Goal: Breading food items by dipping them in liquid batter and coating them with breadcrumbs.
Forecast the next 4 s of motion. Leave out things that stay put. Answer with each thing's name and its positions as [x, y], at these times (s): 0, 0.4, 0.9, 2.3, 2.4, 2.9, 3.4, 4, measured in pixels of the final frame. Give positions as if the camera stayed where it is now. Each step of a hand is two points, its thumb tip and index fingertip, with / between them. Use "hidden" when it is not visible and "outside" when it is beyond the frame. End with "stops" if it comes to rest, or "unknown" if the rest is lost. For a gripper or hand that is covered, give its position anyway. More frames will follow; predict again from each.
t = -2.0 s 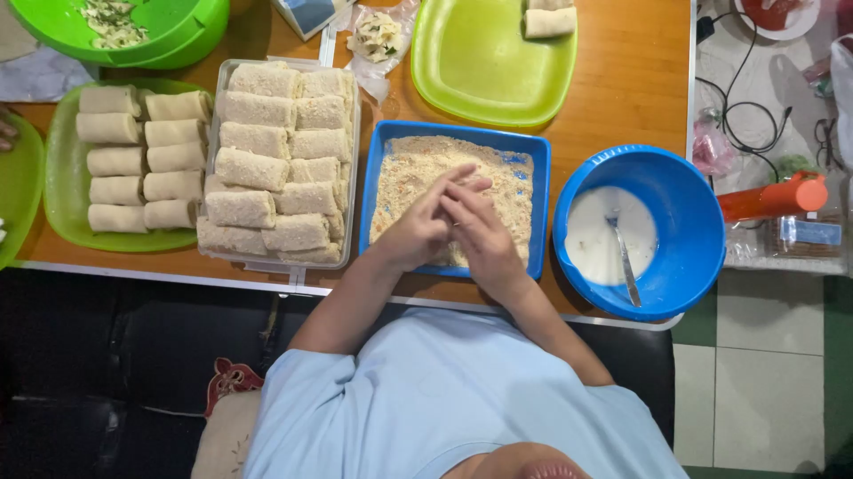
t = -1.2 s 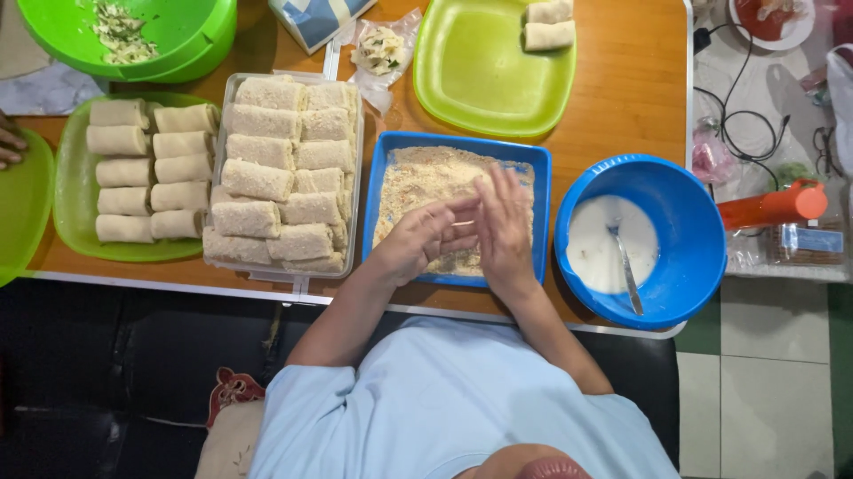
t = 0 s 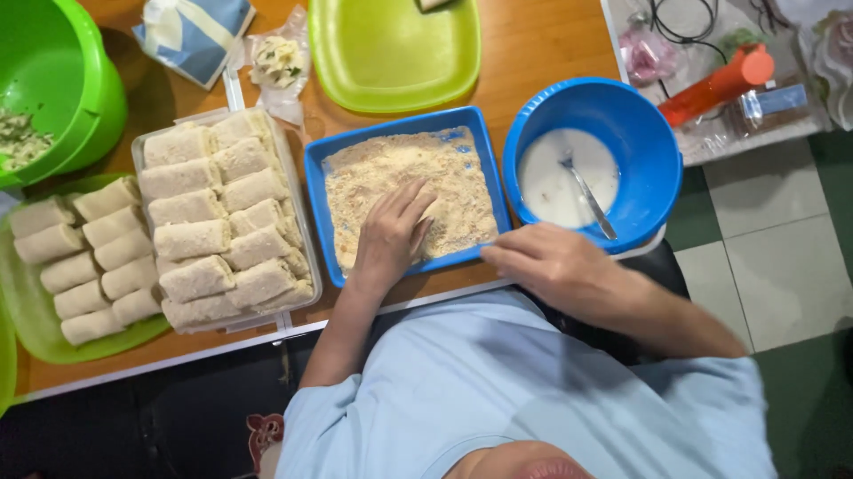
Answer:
pale filled dough roll: [435, 4] hidden hidden [434, 2] [434, 22] [435, 53] [441, 55] [521, 200]
left hand: [428, 221]/[431, 195] [424, 227]/[428, 203] [420, 229]/[426, 213] [417, 230]/[427, 218] [417, 229]/[427, 217] [416, 231]/[425, 217] [422, 214]/[414, 184] [510, 209]/[512, 187]
right hand: [508, 278]/[488, 253] [497, 73]/[485, 61] unknown

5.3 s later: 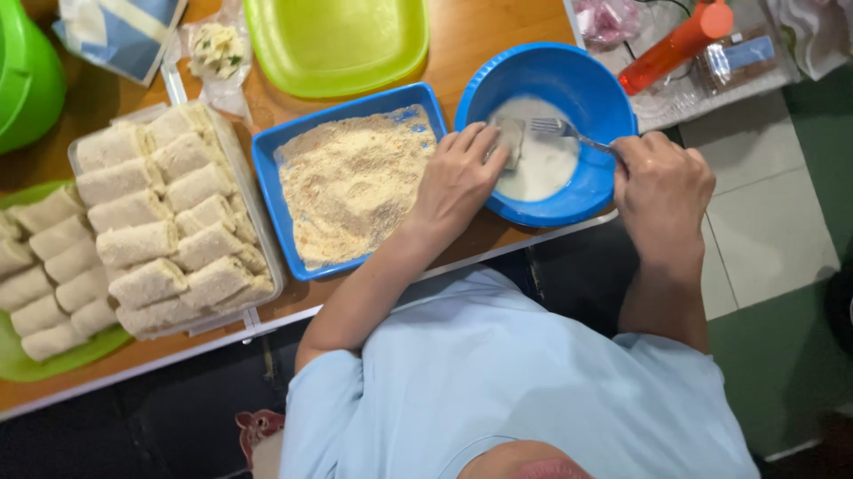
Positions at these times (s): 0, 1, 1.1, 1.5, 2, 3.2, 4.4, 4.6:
pale filled dough roll: [507, 142] [499, 139] [499, 144] [534, 160] [540, 160] [522, 135] [517, 160] [518, 122]
metal fork: [586, 141] [557, 120] [538, 131] [576, 147] [592, 171] [570, 105] [562, 170] [564, 139]
left hand: [492, 163]/[502, 146] [502, 82]/[510, 74] [504, 82]/[513, 75] [500, 84]/[513, 85] stops
right hand: [617, 157]/[617, 154] [579, 131]/[572, 122] [563, 141]/[555, 129] [608, 159]/[602, 150] [637, 177]/[625, 175] [619, 110]/[604, 110] [606, 165]/[595, 168] [612, 142]/[602, 145]

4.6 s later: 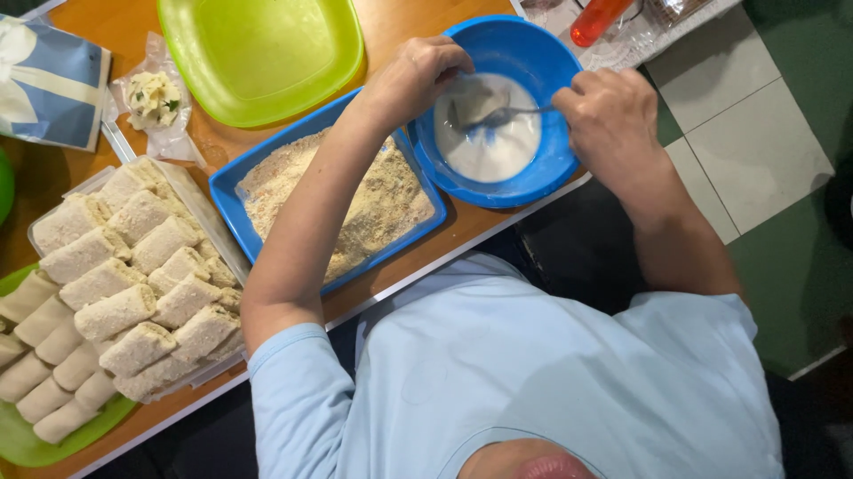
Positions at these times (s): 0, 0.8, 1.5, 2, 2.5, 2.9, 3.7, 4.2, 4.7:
pale filled dough roll: [473, 106] [481, 95] [481, 95] [480, 99] [488, 145] [477, 107] [486, 144] [485, 146] [486, 127]
metal fork: [528, 110] [545, 130] [540, 68] [523, 100] [547, 155] [543, 96] [538, 111] [531, 136] [514, 98]
right hand: [576, 104]/[568, 108] [564, 135]/[571, 128] [578, 84]/[579, 85] [546, 104]/[544, 110] [587, 144]/[580, 151] [596, 106]/[580, 105] [587, 112]/[572, 113] [573, 126]/[561, 128] [558, 98]/[545, 100]

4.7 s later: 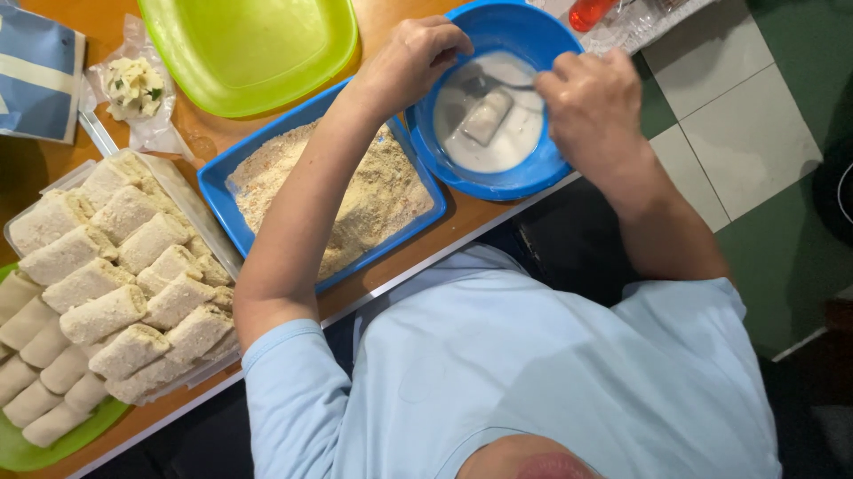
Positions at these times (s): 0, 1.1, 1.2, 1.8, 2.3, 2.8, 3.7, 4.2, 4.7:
pale filled dough roll: [486, 117] [476, 143] [477, 145] [478, 143] [484, 148] [475, 147] [461, 120] [447, 123] hidden
metal fork: [517, 87] [548, 125] [552, 120] [528, 108] [555, 90] [527, 124] [525, 104] [503, 107] [511, 115]
left hand: [457, 54]/[467, 46] [460, 55]/[470, 47] [461, 56]/[469, 47] [459, 57]/[468, 49] [459, 58]/[470, 49] [460, 60]/[470, 51] [458, 59]/[467, 54] [446, 90]/[471, 80] [456, 110]/[460, 98]
right hand: [562, 86]/[548, 89] [585, 117]/[579, 125] [597, 113]/[587, 120] [574, 99]/[559, 103] [608, 72]/[593, 83] [557, 104]/[549, 105] [546, 100]/[554, 95] [524, 104]/[534, 103] [531, 114]/[542, 112]

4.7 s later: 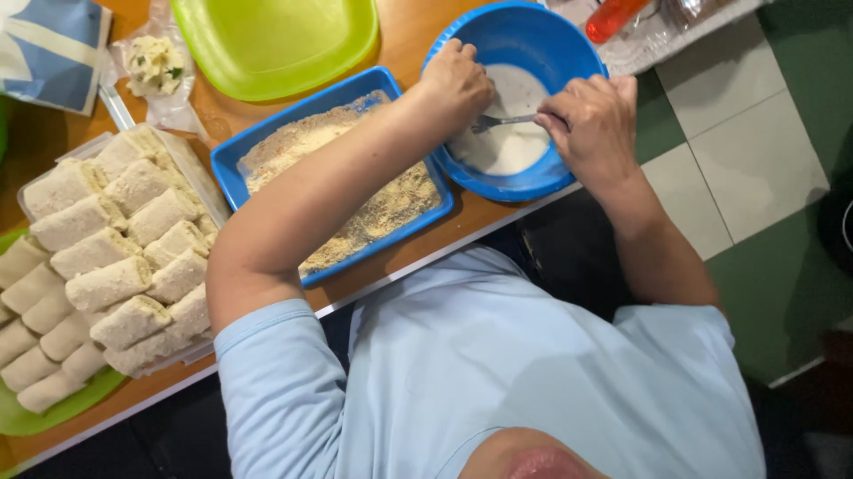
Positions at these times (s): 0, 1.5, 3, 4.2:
pale filled dough roll: hidden [496, 139] [415, 96] [305, 198]
metal fork: [516, 120] [536, 118] [490, 130] [506, 144]
left hand: [462, 111]/[467, 100] [504, 127]/[518, 122] [435, 97]/[421, 65] [333, 241]/[285, 200]
right hand: [536, 121]/[547, 120] [536, 119]/[538, 116] [515, 125]/[504, 115] [371, 220]/[355, 169]

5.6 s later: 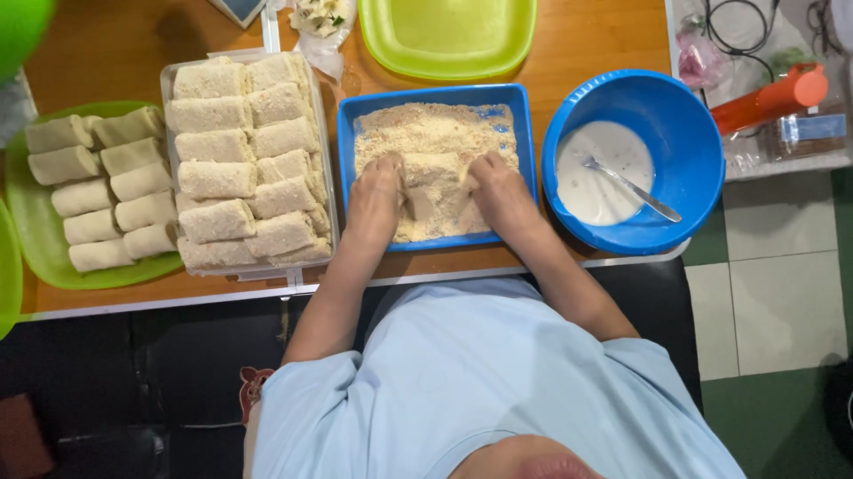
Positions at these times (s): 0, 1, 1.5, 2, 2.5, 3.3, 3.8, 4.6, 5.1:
left hand: [394, 192]/[391, 167] [418, 222]/[393, 160] [401, 202]/[403, 180] [420, 197]/[429, 154] [428, 228]/[393, 150] [409, 172]/[421, 139] [400, 192]/[410, 144] [401, 194]/[399, 170] [408, 187]/[424, 141]
right hand: [481, 185]/[474, 171] [462, 228]/[462, 194] [436, 208]/[429, 201] [451, 195]/[440, 157] [458, 222]/[477, 161] [454, 172]/[446, 155] [433, 199]/[425, 154] [476, 197]/[478, 170] [456, 180]/[442, 156]

